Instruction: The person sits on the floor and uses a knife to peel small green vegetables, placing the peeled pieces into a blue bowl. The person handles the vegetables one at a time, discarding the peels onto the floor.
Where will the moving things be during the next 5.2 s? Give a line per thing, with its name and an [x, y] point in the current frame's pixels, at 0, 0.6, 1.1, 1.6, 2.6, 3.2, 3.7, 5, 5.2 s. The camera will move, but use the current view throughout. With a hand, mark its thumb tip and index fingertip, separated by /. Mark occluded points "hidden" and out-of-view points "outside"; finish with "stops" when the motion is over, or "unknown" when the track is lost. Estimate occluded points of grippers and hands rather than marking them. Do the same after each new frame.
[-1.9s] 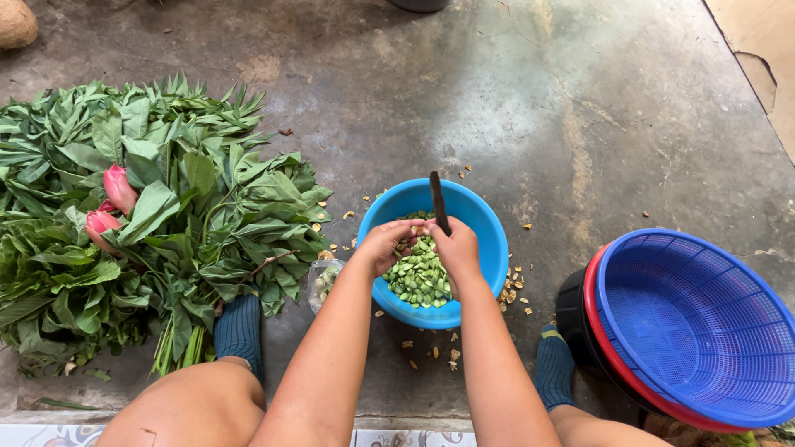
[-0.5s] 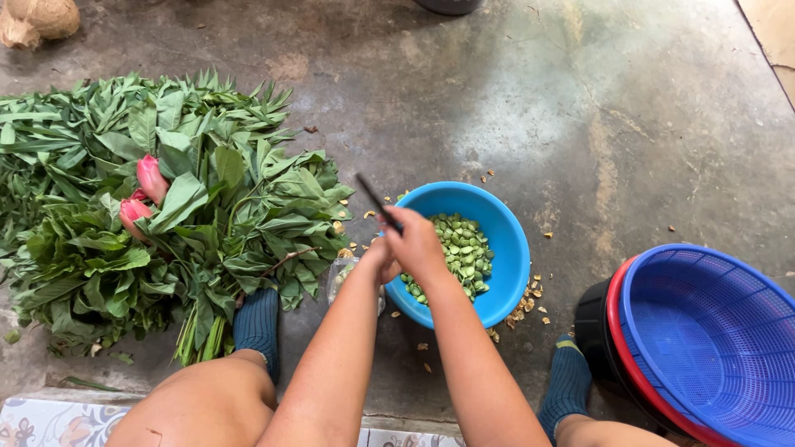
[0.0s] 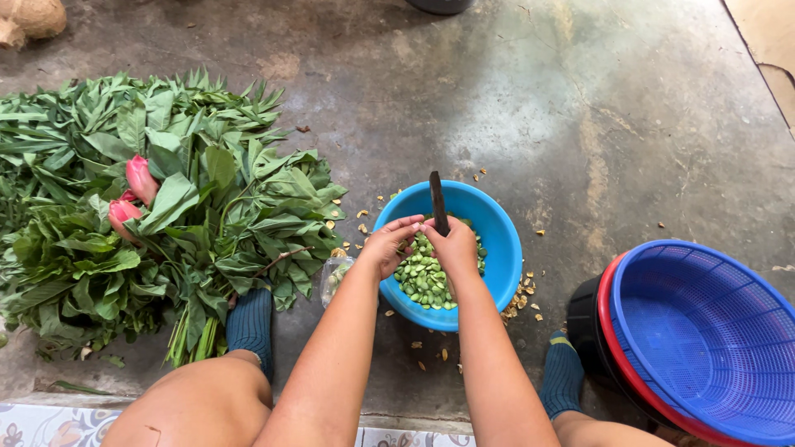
knife with wooden handle: [441, 221] [449, 231] [448, 232] [455, 230] [458, 234] [484, 243] [537, 259] [474, 237] [474, 238]
small green bean: [422, 225] [426, 223] [428, 222] [437, 219] [438, 225] [450, 235] hidden hidden hidden
left hand: [416, 226]/[419, 219] [419, 222]/[421, 217] [420, 222]/[422, 214] [423, 218]/[432, 217] [430, 222]/[434, 223] [445, 226]/[446, 233] [453, 240]/[461, 233] [452, 232]/[455, 225] [451, 232]/[456, 226]
right hand: [423, 225]/[427, 226] [431, 223]/[431, 222] [433, 222]/[432, 222] [431, 221]/[436, 221] [440, 224]/[440, 223] [471, 233]/[469, 235] [521, 253]/[528, 247] [462, 233]/[470, 235] [461, 233]/[468, 235]

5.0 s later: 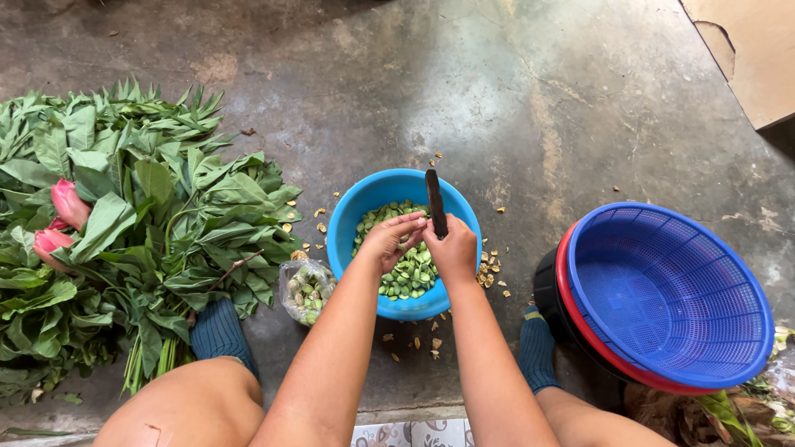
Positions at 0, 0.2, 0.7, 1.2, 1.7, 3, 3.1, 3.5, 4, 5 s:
knife with wooden handle: [440, 225] [440, 226] [445, 227] [441, 233] [440, 232] [444, 232] [443, 233] [455, 234] [511, 255] [443, 231]
left hand: [418, 222]/[421, 214] [417, 223]/[422, 216] [414, 219]/[419, 214] [413, 221]/[420, 214] [411, 218]/[419, 214] [414, 222]/[416, 222] [412, 222]/[415, 221] [402, 220]/[404, 224] [411, 230]/[419, 225] [413, 222]/[421, 212]
right hand: [427, 222]/[436, 223] [426, 222]/[433, 224] [424, 223]/[426, 224] [425, 224]/[425, 226] [420, 225]/[423, 224] [430, 222]/[428, 222] [430, 222]/[428, 222] [446, 219]/[446, 219] [511, 234]/[513, 234] [423, 222]/[425, 220]

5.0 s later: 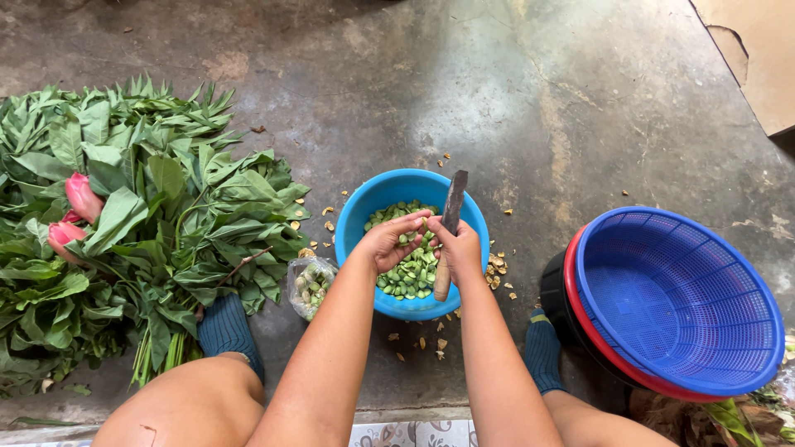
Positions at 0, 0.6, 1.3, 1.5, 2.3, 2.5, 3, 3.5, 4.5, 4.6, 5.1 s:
knife with wooden handle: [450, 231] [448, 230] [448, 233] [450, 232] [460, 235] [454, 235] [512, 252] [454, 234] [448, 235] stops
left hand: [419, 221]/[428, 212] [416, 221]/[425, 211] [417, 223]/[427, 218] [418, 219]/[422, 218] [421, 228]/[426, 229] [421, 229]/[429, 229] [411, 227]/[420, 223] [416, 236]/[426, 217] [419, 227]/[425, 219] [418, 226]/[423, 218] [419, 222]/[422, 209]
right hand: [430, 222]/[432, 220] [432, 221]/[432, 224] [438, 219]/[436, 226] [433, 223]/[432, 225] [442, 228]/[443, 226] [436, 230]/[438, 229] [507, 238]/[512, 234] [442, 229]/[444, 229] [434, 224]/[435, 229] [434, 225]/[434, 228] [428, 226]/[430, 222]

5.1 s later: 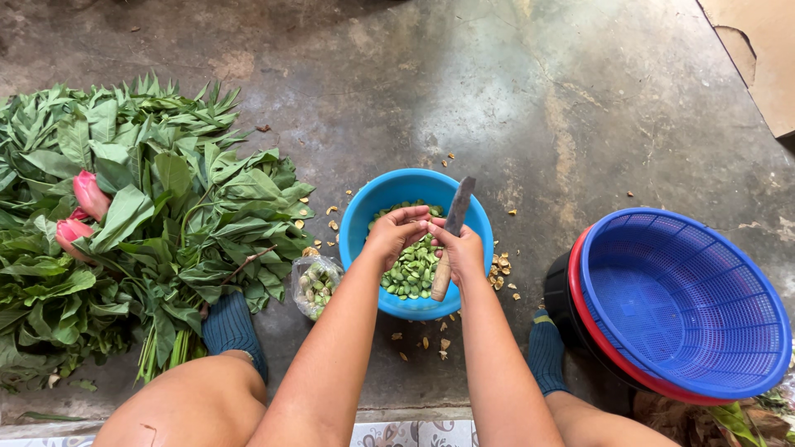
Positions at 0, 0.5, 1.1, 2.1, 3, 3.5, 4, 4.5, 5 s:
knife with wooden handle: [451, 233] [450, 231] [449, 226] [513, 256] [436, 225] [431, 225] [430, 224] [443, 231] [444, 232]
right hand: [431, 225]/[433, 221] [430, 225]/[432, 219] [431, 224]/[434, 221] [507, 235]/[513, 238] [432, 229]/[437, 217] [427, 232]/[435, 216] [427, 233]/[434, 216] [437, 229]/[436, 217] [429, 223]/[432, 225]

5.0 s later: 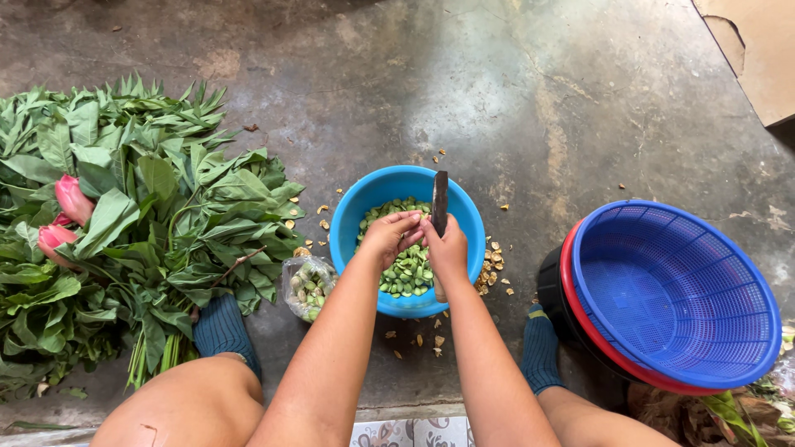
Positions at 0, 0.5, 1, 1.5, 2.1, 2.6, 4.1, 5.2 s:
knife with wooden handle: [439, 230] [456, 231] [519, 268] [435, 233] [438, 235] [436, 230] [512, 258] [361, 269]
clear plastic bag of beans: [308, 287] [308, 287] [308, 287] [308, 287] [308, 287] [308, 287] [308, 287] [335, 289]
small green bean: hidden hidden [400, 244] [407, 236] [420, 226] [413, 221] hidden hidden
left hand: [415, 216]/[420, 213] [415, 220]/[422, 217] [403, 234]/[406, 216] [395, 207]/[408, 209] [410, 227]/[415, 221] [406, 221]/[411, 218] [405, 226]/[405, 217] [327, 267]/[329, 273]
right hand: [424, 221]/[426, 222] [444, 220]/[445, 221] [511, 246]/[513, 253] [419, 231]/[422, 229] [425, 225]/[422, 229] [413, 224]/[416, 222] [502, 244]/[508, 240] [345, 268]/[348, 269]

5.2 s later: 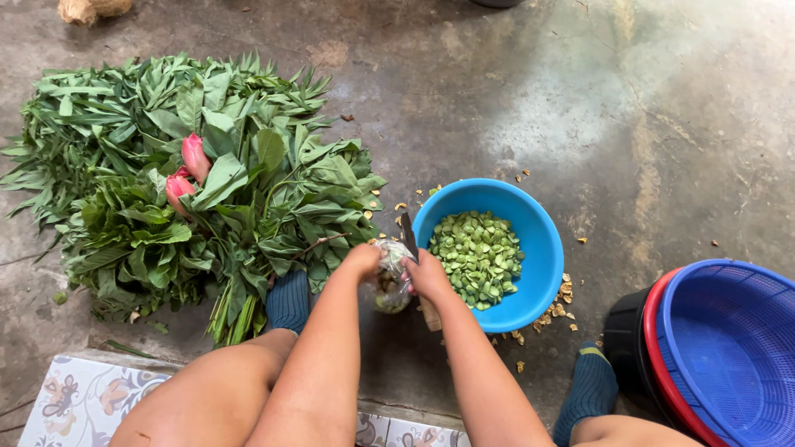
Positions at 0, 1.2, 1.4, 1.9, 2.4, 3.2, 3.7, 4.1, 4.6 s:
knife with wooden handle: [416, 262] [469, 240] [473, 245] [440, 292] [430, 262] [446, 262] [449, 260] [452, 257] [463, 234]
clear plastic bag of beans: [391, 276] [452, 249] [448, 247] [414, 274] [411, 271] [424, 269] [423, 271] [421, 272] [426, 280]
light blue plastic bowl: [487, 255] [487, 255] [487, 255] [446, 258] stops
handful of unpeeled green beans: hidden hidden hidden hidden hidden hidden hidden [408, 240] [433, 228]
left hand: [381, 254]/[381, 261] [460, 222]/[456, 211] [450, 244]/[442, 242] [405, 270]/[400, 265] [416, 270]/[414, 259] [423, 287]/[428, 258] [426, 285]/[427, 262] [421, 247]/[415, 244] [432, 212]/[436, 217]
right hand: [401, 258]/[403, 260] [457, 243]/[464, 238] [461, 249]/[469, 246] [430, 305]/[433, 303] [424, 270]/[427, 269] [431, 289]/[446, 252] [433, 282]/[443, 249] [434, 267]/[437, 250] [439, 231]/[444, 222]

